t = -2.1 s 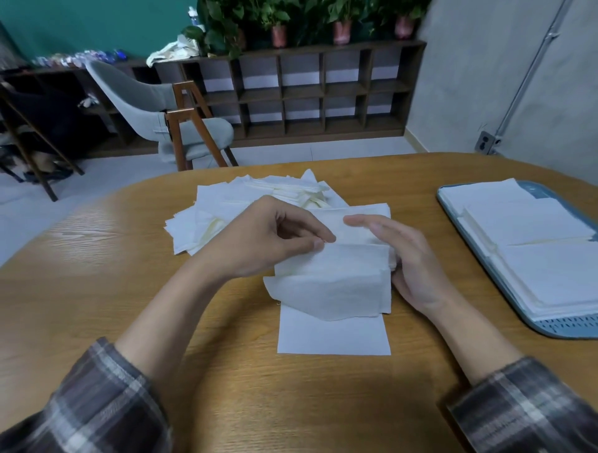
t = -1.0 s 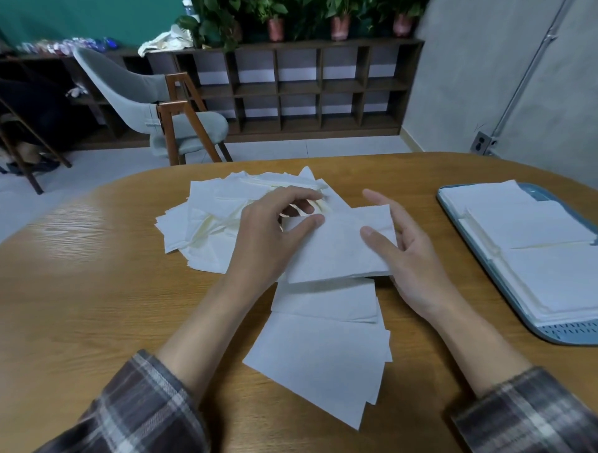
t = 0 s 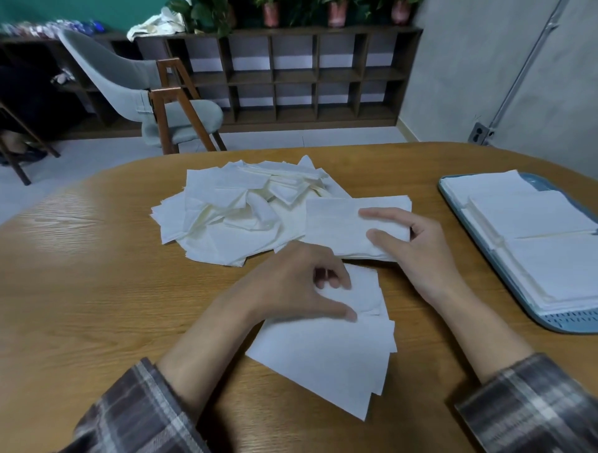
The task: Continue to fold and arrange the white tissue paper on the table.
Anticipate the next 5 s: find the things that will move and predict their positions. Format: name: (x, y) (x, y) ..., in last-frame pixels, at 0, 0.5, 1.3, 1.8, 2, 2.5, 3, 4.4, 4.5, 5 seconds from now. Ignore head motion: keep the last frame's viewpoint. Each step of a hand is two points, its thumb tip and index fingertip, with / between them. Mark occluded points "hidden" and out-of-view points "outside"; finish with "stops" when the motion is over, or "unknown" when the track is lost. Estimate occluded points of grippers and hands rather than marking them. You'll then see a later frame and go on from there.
neat stack of white tissues: (357, 226) (353, 226) (352, 230) (331, 245) (333, 244) (339, 232) (336, 235) (352, 226) stops
folded white tissue: (355, 290) (349, 273) (333, 244) (332, 245) (333, 245) hidden hidden hidden hidden hidden
folded white tissue: (318, 360) (318, 360) (318, 360) (318, 360) (318, 360) (318, 360) (318, 360) (336, 328) stops
left hand: (356, 313)/(348, 287) (338, 281)/(343, 281) (318, 227)/(317, 205) (324, 229)/(321, 206) (326, 233)/(324, 208) (322, 207)/(305, 178) (321, 229)/(309, 183) (349, 311)/(349, 290) (348, 311)/(348, 295) (348, 307)/(356, 286)
right hand: (371, 232)/(362, 213) (372, 231)/(358, 214) (373, 217)/(355, 216) (352, 237)/(340, 215) (352, 233)/(343, 207) (367, 222)/(372, 172) (354, 238)/(343, 223) (369, 231)/(361, 203) (368, 232)/(360, 205) (366, 233)/(356, 206)

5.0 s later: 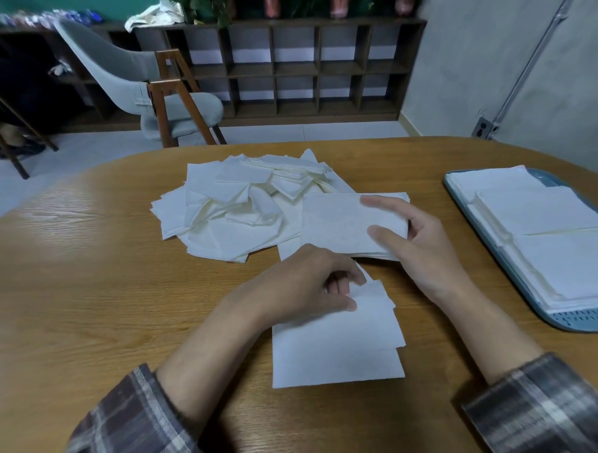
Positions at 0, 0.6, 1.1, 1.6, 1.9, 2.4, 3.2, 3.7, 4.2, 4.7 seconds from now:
neat stack of white tissues: (354, 224) (362, 205) (354, 240) (343, 241) (354, 231) (343, 229) (356, 227) (356, 227) (355, 228) (364, 215)
folded white tissue: (341, 324) (340, 274) (341, 236) (343, 239) hidden hidden hidden hidden hidden hidden
folded white tissue: hidden (337, 293) (337, 293) (337, 293) (337, 293) (337, 293) (369, 295) (369, 294) (359, 296) (337, 276)
folded white tissue: (338, 369) (338, 369) (338, 369) (338, 369) (338, 369) (338, 369) (338, 369) (340, 348) (336, 344) (330, 333)
left hand: (354, 304)/(361, 283) (343, 246)/(344, 228) (326, 225)/(321, 191) (327, 228)/(323, 193) (331, 210)/(317, 180) (326, 223)/(312, 173) (365, 325)/(360, 297) (360, 313)/(356, 306) (356, 310)/(362, 284) (348, 251)/(345, 206)
right hand: (372, 229)/(362, 201) (385, 205)/(360, 211) (369, 220)/(357, 209) (362, 227)/(356, 199) (376, 219)/(389, 160) (368, 236)/(364, 192) (368, 231)/(366, 209) (367, 230)/(364, 208) (367, 227)/(362, 211) (357, 233)/(348, 236)

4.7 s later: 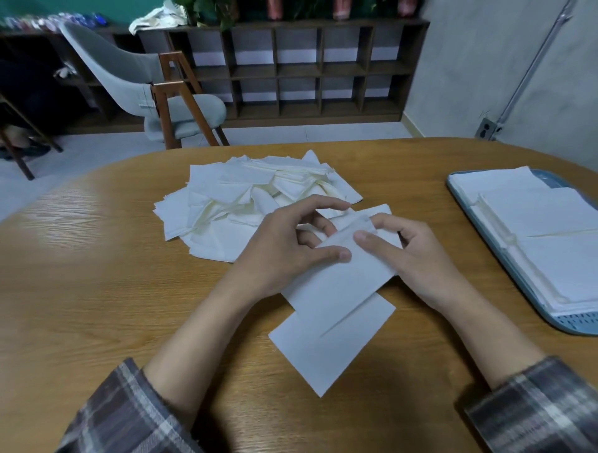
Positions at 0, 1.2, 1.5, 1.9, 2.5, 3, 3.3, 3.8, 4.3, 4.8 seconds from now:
neat stack of white tissues: (366, 217) (350, 232) (344, 231) (365, 223) (352, 212) (365, 216) (369, 247) (339, 256) (352, 236) (356, 237)
folded white tissue: (338, 277) (350, 229) hidden hidden hidden hidden hidden hidden hidden hidden
folded white tissue: (332, 344) (332, 344) (332, 344) (331, 331) (356, 301) (333, 267) (338, 238) (337, 254) hidden hidden
left hand: (350, 253)/(347, 208) (331, 198)/(324, 189) (325, 226)/(314, 179) (353, 267)/(350, 246) (344, 264)/(340, 265) (345, 241)/(339, 206) (326, 225)/(316, 187) (337, 241)/(339, 200) (318, 204)/(306, 180) (338, 238)/(320, 185)
right hand: (359, 234)/(350, 238) (369, 220)/(384, 170) (364, 228)/(353, 197) (375, 228)/(368, 206) (373, 216)/(360, 217) (365, 228)/(360, 228) (370, 221)/(362, 213) (351, 242)/(344, 214) (373, 218)/(374, 177) (375, 220)/(383, 183)

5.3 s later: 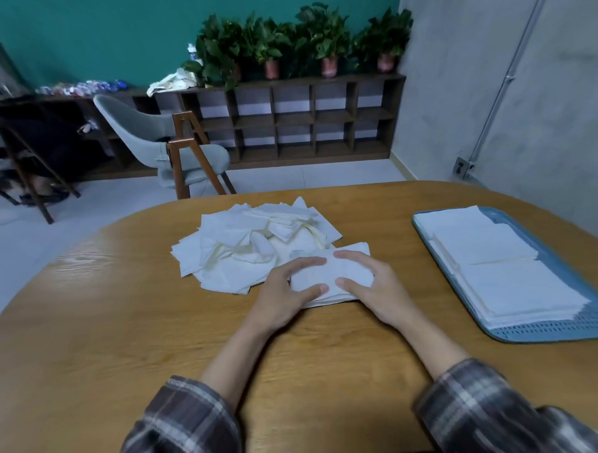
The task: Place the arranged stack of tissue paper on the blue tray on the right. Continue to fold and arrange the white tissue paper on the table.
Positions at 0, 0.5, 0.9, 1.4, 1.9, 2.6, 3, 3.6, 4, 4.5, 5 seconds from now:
neat stack of white tissues: (331, 276) (361, 251) (434, 220) (452, 207) (454, 218) (450, 220) (456, 215) stops
loose pile of white tissues: (250, 245) (250, 245) (250, 245) (250, 245) (250, 245) (250, 245) (250, 245) (248, 245) (257, 249) (269, 272) (280, 298)
left hand: (328, 284)/(326, 261) (358, 256)/(355, 234) (422, 220)/(411, 202) (438, 206)/(430, 196) (444, 222)/(435, 210) (460, 237)/(443, 214) (458, 220)/(444, 198) (291, 237)/(287, 216) (271, 252)/(262, 226) (271, 268)/(271, 266) (299, 258)/(301, 234)
right hand: (337, 280)/(333, 257) (374, 253)/(370, 227) (452, 224)/(454, 201) (473, 208)/(469, 189) (476, 220)/(472, 205) (473, 230)/(470, 210) (466, 220)/(465, 197) (325, 243)/(321, 214) (282, 237)/(278, 210) (305, 260)/(298, 258) (330, 277)/(316, 277)

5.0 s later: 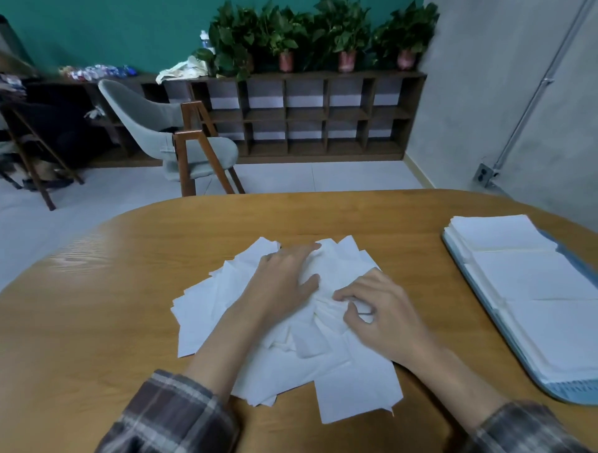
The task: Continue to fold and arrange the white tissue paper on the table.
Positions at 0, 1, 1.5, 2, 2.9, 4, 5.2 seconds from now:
thin stack of white tissues: hidden (339, 293) (344, 320) (356, 292) (376, 264) (374, 267) (363, 284)
folded white tissue: hidden hidden hidden hidden (347, 352) (347, 349) (359, 289)
left hand: (315, 276)/(318, 248) (319, 260)/(322, 264) (316, 292)/(324, 292) (338, 277)/(338, 258) (358, 328)/(349, 316) (353, 316)/(348, 310) (339, 274)/(335, 257)
right hand: (351, 303)/(334, 300) (367, 269)/(368, 265) (351, 293)/(348, 280) (375, 269)/(371, 269) (392, 264)/(382, 258) (385, 263)/(374, 260) (378, 267)/(370, 271)

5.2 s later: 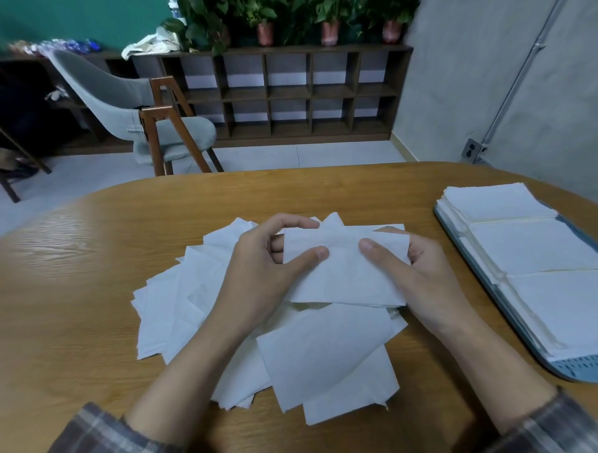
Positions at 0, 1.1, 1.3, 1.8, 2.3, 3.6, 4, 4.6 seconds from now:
thin stack of white tissues: (349, 262) (350, 260) (360, 248) (357, 252) (359, 250) (352, 226) (344, 262) (347, 267)
folded white tissue: (325, 350) (325, 350) (342, 375) (346, 378) (338, 342) (338, 276) (341, 271) (347, 269)
left hand: (322, 251)/(316, 232) (326, 244)/(311, 216) (378, 310)/(354, 303) (375, 343)/(369, 341) (343, 294)/(348, 295) (319, 249)/(310, 222) (325, 246)/(313, 228) (315, 243)/(311, 244)
right hand: (366, 242)/(357, 247) (366, 248)/(354, 246) (378, 239)/(366, 233) (377, 240)/(366, 234) (379, 240)/(368, 235) (372, 240)/(360, 237) (366, 243)/(354, 246) (359, 247)/(374, 197)

